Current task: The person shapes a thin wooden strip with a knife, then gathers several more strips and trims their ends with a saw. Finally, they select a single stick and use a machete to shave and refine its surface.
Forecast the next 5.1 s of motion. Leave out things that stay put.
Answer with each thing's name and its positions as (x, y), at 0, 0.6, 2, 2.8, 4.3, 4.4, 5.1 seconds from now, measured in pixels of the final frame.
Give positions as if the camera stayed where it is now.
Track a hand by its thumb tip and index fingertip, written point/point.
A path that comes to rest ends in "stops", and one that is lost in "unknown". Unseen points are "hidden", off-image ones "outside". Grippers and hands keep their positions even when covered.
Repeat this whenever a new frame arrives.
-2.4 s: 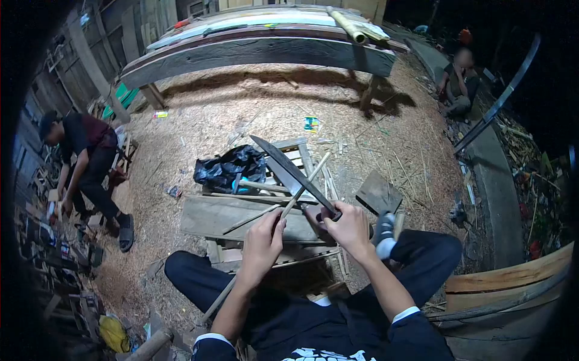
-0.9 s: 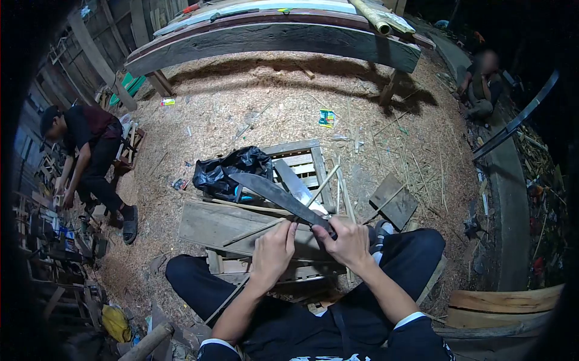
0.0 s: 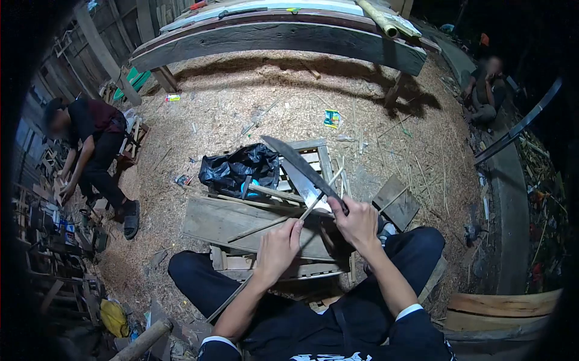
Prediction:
machete with black handle: (308, 171) (308, 168) (299, 182) (301, 178) (305, 181) (287, 209) (295, 199)
right hand: (325, 205)/(343, 215) (327, 198)/(342, 208) (322, 207)/(340, 214) (322, 208)/(338, 213) (327, 208)/(339, 217) (319, 226)/(336, 229) (325, 216)/(341, 221)

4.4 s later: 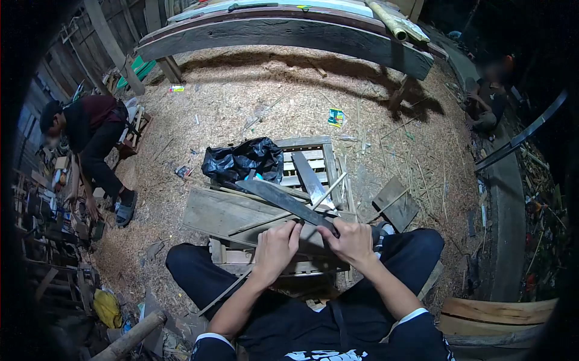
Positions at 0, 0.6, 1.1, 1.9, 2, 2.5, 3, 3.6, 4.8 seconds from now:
machete with black handle: (291, 204) (300, 195) (326, 169) (313, 184) (299, 196) (293, 191) (296, 200) (307, 185) (285, 183)
long thin wooden strip: (284, 236) (285, 237) (283, 243) (280, 242) (281, 238) (286, 232) (284, 234) (282, 239) (222, 238)
left hand: (300, 223)/(298, 219) (301, 224)/(298, 220) (298, 229)/(295, 229) (298, 227)/(292, 226) (300, 226)/(295, 223) (303, 217)/(297, 220) (301, 220)/(298, 222) (298, 226)/(294, 227) (238, 232)/(236, 223)
right hand: (322, 223)/(339, 227) (329, 213)/(344, 219) (338, 204)/(350, 213) (334, 211)/(347, 219) (323, 220)/(338, 225) (319, 215)/(336, 220) (321, 219)/(340, 224) (332, 206)/(346, 214) (300, 206)/(309, 183)

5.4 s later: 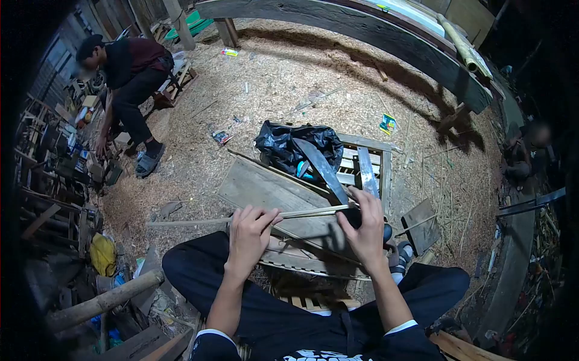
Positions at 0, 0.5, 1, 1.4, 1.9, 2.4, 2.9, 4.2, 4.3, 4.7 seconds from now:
long thin wooden strip: (253, 218) (242, 214) (229, 211) (229, 215) (226, 215) (229, 216) (237, 219) (298, 217) (302, 218) (310, 212)
left hand: (275, 217)/(276, 208) (283, 220)/(281, 209) (263, 213)/(261, 205) (258, 215)/(256, 208) (256, 214)/(253, 209) (262, 217)/(259, 210) (272, 219)/(272, 212) (346, 228)/(345, 222) (351, 228)/(349, 222) (336, 226)/(350, 214)
right hand: (341, 211)/(353, 188) (312, 220)/(314, 212) (307, 215)/(313, 207) (301, 215)/(307, 208) (305, 217)/(308, 212) (292, 219)/(290, 207) (296, 219)/(296, 210) (365, 231)/(367, 227) (369, 231)/(371, 227) (386, 235)/(389, 222)

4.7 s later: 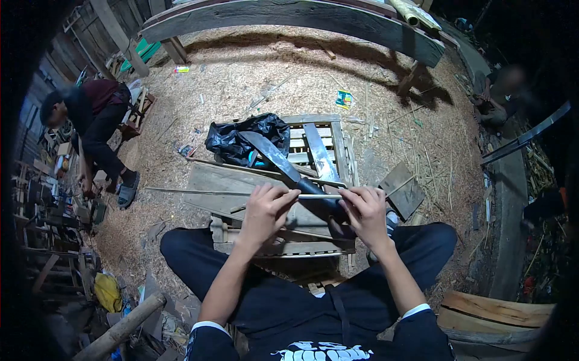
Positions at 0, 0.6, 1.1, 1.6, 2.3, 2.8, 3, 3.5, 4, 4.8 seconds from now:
machete with black handle: (289, 171) (288, 168) (306, 157) (323, 134) (317, 136) stops
long thin wooden strip: (258, 194) (221, 213) (217, 207) (247, 184) (251, 184) (250, 201) (251, 207) (252, 210) (262, 219) (274, 223)
hand saw with brown handle: (326, 168) (326, 168) (326, 168) (326, 168) (326, 168) (326, 168) (326, 168) (336, 179) (353, 197) (373, 179)
left hand: (288, 203)/(298, 188) (254, 212)/(257, 202) (254, 202)/(255, 193) (286, 186)/(289, 176) (284, 187)/(289, 173) (288, 195)/(291, 184) (289, 201)/(292, 190) (288, 205)/(292, 192) (296, 211)/(302, 197) (321, 238)/(322, 207)
right hand: (343, 201)/(342, 187) (316, 204)/(321, 185) (328, 201)/(334, 182) (349, 164)/(352, 146) (337, 162)/(342, 146) (339, 210)/(348, 184) (332, 224)/(344, 194) (348, 223)/(351, 199) (370, 246)/(375, 227) (367, 227)/(367, 214)

